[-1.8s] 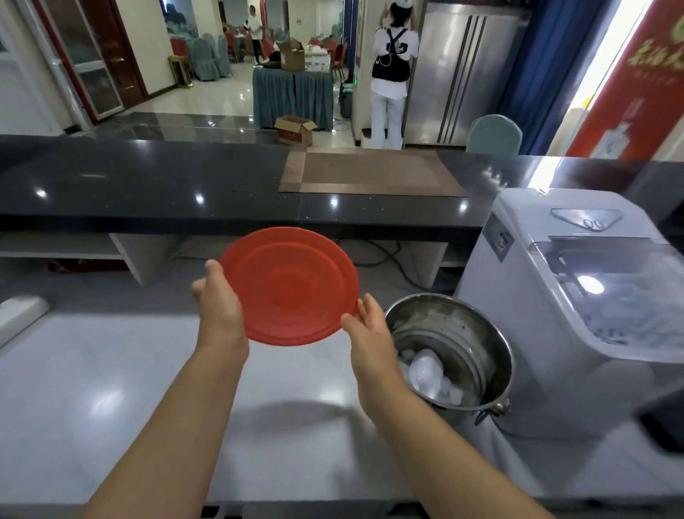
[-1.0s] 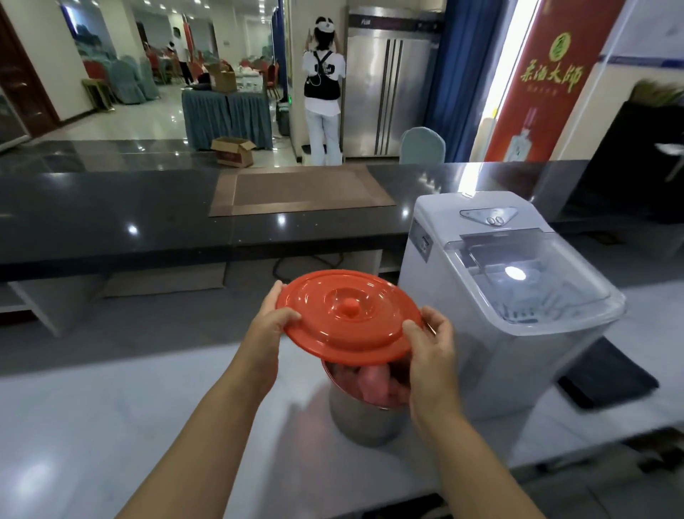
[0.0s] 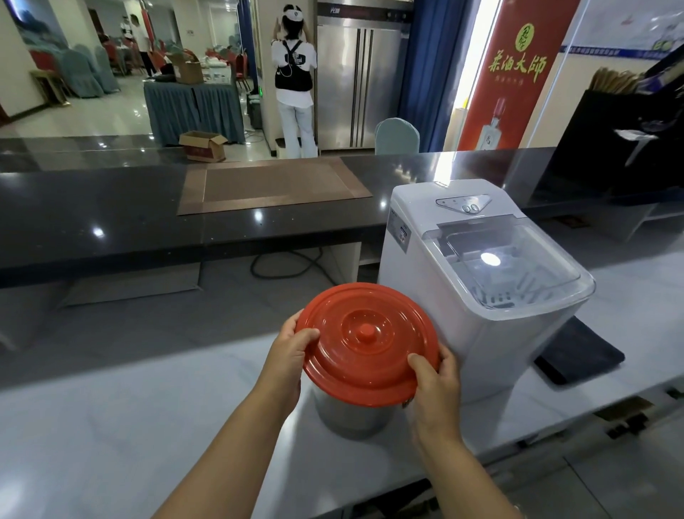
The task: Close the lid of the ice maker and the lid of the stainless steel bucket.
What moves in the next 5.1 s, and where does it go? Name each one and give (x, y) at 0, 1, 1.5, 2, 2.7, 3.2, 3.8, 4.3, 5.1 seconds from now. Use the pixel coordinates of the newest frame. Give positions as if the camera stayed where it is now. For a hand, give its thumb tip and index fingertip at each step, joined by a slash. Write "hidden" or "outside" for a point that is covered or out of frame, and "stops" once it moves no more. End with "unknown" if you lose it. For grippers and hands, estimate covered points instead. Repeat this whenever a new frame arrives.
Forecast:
red plastic lid: (366, 340) (370, 360) (461, 441) outside outside outside outside outside outside
stainless steel bucket: (355, 415) (353, 439) outside outside outside outside outside outside outside
left hand: (317, 334)/(316, 312) (317, 359)/(324, 330) (388, 445)/(390, 403) outside/(617, 469) outside outside outside outside outside
right hand: (408, 355)/(420, 334) (426, 363)/(410, 355) (527, 433)/(503, 428) outside outside outside outside outside outside

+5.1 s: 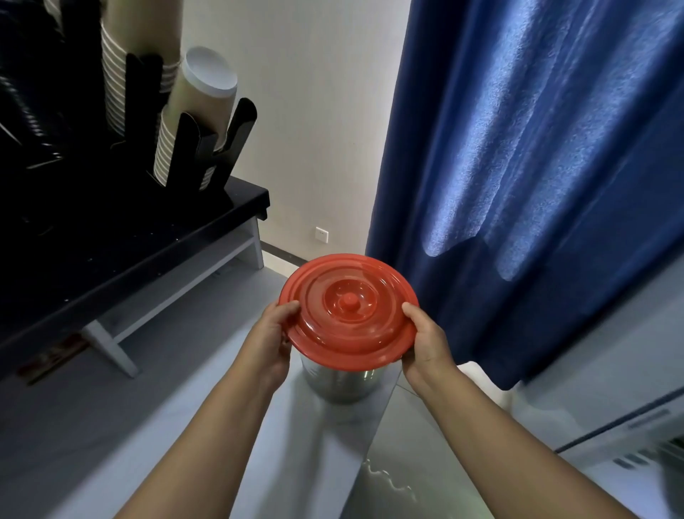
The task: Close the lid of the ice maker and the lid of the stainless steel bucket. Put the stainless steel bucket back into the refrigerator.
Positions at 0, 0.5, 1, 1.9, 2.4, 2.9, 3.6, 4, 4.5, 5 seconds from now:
stainless steel bucket: (343, 382) (340, 378) (359, 370) stops
glass refrigerator door: (647, 465) (647, 465) (647, 465) (647, 465) outside outside outside outside hidden hidden
left hand: (299, 306)/(303, 297) (297, 300)/(301, 296) (371, 278)/(354, 239) outside outside outside outside outside unknown
right hand: (398, 307)/(392, 307) (397, 301)/(388, 305) (452, 306)/(446, 301) outside outside outside outside outside unknown

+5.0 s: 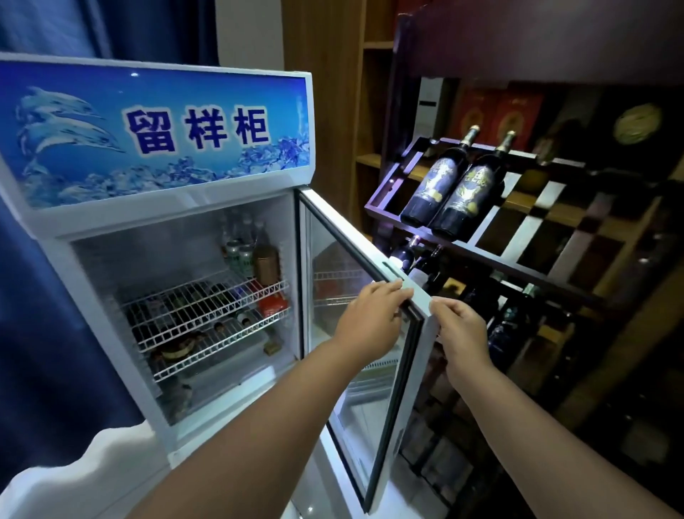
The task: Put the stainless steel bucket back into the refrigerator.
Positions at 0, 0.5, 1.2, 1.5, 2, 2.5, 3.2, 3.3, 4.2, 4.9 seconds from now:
red plastic lid: hidden hidden hidden hidden hidden hidden hidden hidden outside (170, 310)
stainless steel bucket: outside outside outside outside outside hidden outside outside outside (179, 367)
glass refrigerator door: (358, 358) (365, 358) (302, 306) stops
left hand: (392, 310)/(411, 283) (397, 310)/(407, 278) (117, 395)/(135, 367) outside unknown
right hand: (430, 302)/(428, 300) (446, 288)/(441, 277) (163, 350)/(144, 355) outside unknown

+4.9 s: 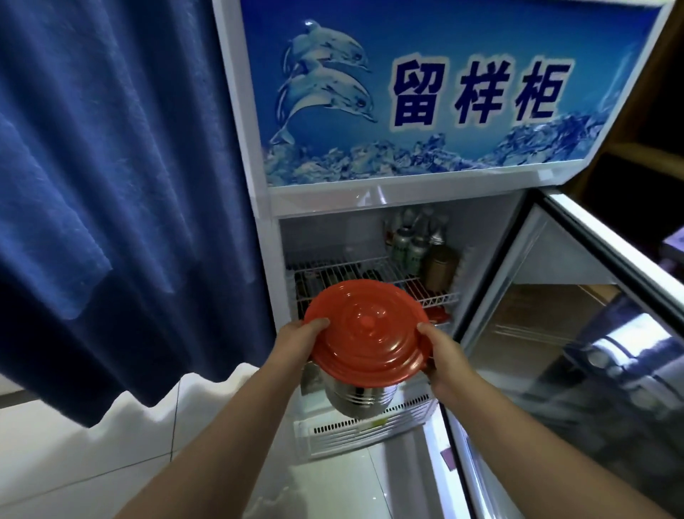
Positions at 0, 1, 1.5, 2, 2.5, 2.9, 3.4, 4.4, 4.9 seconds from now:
red plastic lid: (367, 330) (364, 251) stops
stainless steel bucket: (360, 397) (367, 296) (361, 288) (362, 290) (356, 287) stops
glass refrigerator door: (577, 369) (577, 369) (577, 369) (577, 369) (577, 369) (577, 369) (577, 369) (621, 481) (509, 463)
left hand: (328, 318)/(323, 322) (343, 252)/(335, 259) (340, 246)/(334, 246) (344, 252)/(327, 249) (357, 262)/(337, 260) (408, 277)/(395, 274) (599, 319)/(593, 308) outside (568, 484)/(549, 437)
right hand: (416, 327)/(412, 333) (400, 241)/(397, 246) (394, 237)/(387, 242) (403, 246)/(392, 245) (419, 264)/(403, 273) (463, 272)/(448, 278) (652, 320)/(632, 312) outside (579, 380)/(556, 365)

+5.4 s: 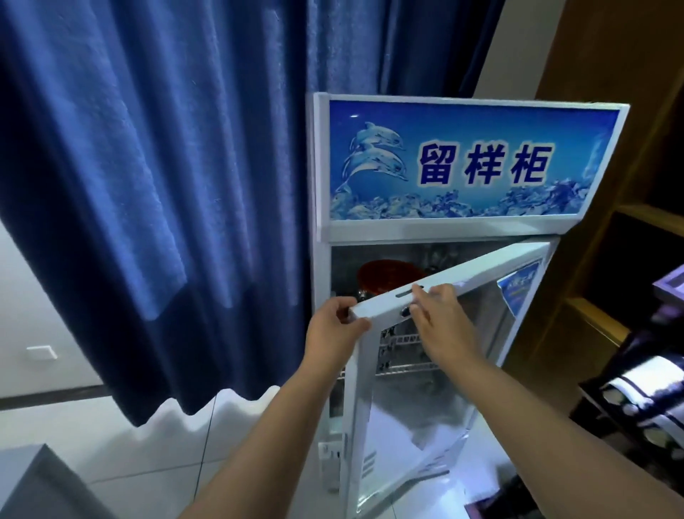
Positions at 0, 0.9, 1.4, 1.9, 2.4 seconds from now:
glass refrigerator door: (433, 380) (406, 329) (399, 320) (398, 316) (424, 319)
left hand: (368, 318)/(357, 298) (316, 252)/(315, 251) (315, 247)/(314, 246) (316, 249)/(315, 249) (319, 288)/(322, 285)
right hand: (414, 301)/(413, 282) (366, 273)/(377, 254) (363, 273)/(368, 256) (364, 278)/(367, 259) (356, 294)/(351, 280)

